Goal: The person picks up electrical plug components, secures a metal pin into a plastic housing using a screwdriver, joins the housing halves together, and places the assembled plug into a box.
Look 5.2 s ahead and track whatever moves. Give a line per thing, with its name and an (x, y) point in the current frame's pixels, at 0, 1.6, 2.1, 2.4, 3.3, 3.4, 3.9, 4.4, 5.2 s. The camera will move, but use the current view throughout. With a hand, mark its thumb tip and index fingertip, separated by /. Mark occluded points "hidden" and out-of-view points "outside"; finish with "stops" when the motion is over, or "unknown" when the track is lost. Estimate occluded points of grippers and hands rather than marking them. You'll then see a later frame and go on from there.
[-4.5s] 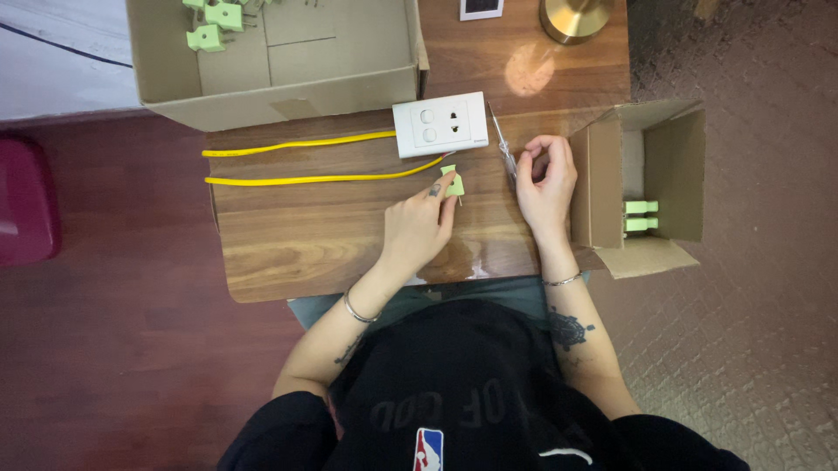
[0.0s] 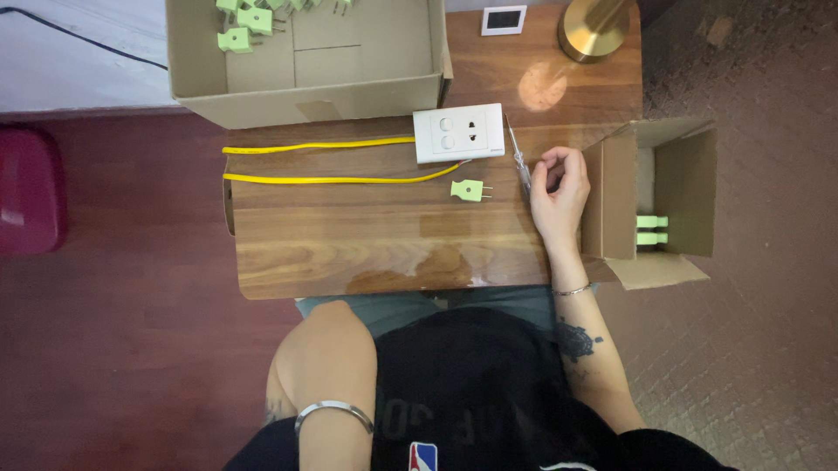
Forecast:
clear-handled tester screwdriver: (519, 157) (519, 157) (519, 157) (519, 157) (519, 157) (519, 157) (522, 158) (526, 161) (502, 172)
right hand: (543, 165)/(546, 158) (542, 165)/(545, 158) (543, 165)/(546, 158) (543, 165)/(545, 159) (542, 166)/(544, 159) (540, 166)/(543, 159) (523, 173)/(534, 168) (525, 175)/(540, 176) (489, 171)/(504, 166)

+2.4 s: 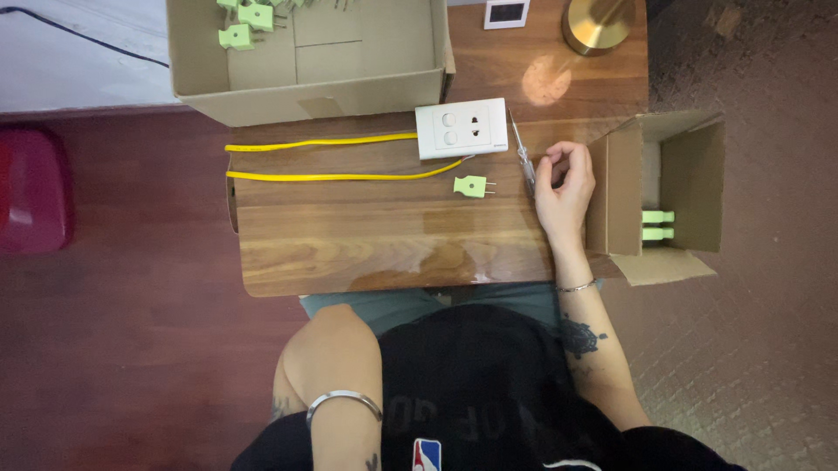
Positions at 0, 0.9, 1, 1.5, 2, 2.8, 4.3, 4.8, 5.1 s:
clear-handled tester screwdriver: (521, 150) (521, 150) (521, 150) (526, 153) (530, 156) (505, 167) (495, 176) (490, 176) (488, 179)
right hand: (547, 160)/(550, 154) (546, 161)/(549, 153) (545, 161)/(547, 154) (527, 168)/(538, 163) (529, 170)/(544, 171) (492, 166)/(508, 161) (497, 178)/(477, 156) (489, 175)/(484, 171) (472, 196)/(477, 163)

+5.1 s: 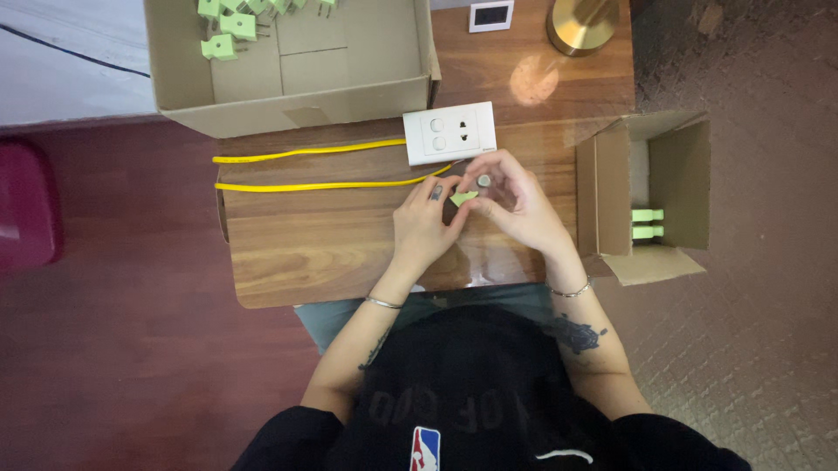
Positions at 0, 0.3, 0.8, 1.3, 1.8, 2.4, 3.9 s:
right hand: (462, 202)/(466, 168) (460, 199)/(472, 184) (474, 188)/(469, 159) (475, 184)/(467, 178) (461, 197)/(473, 178) (466, 191)/(469, 161) (470, 183)/(460, 173)

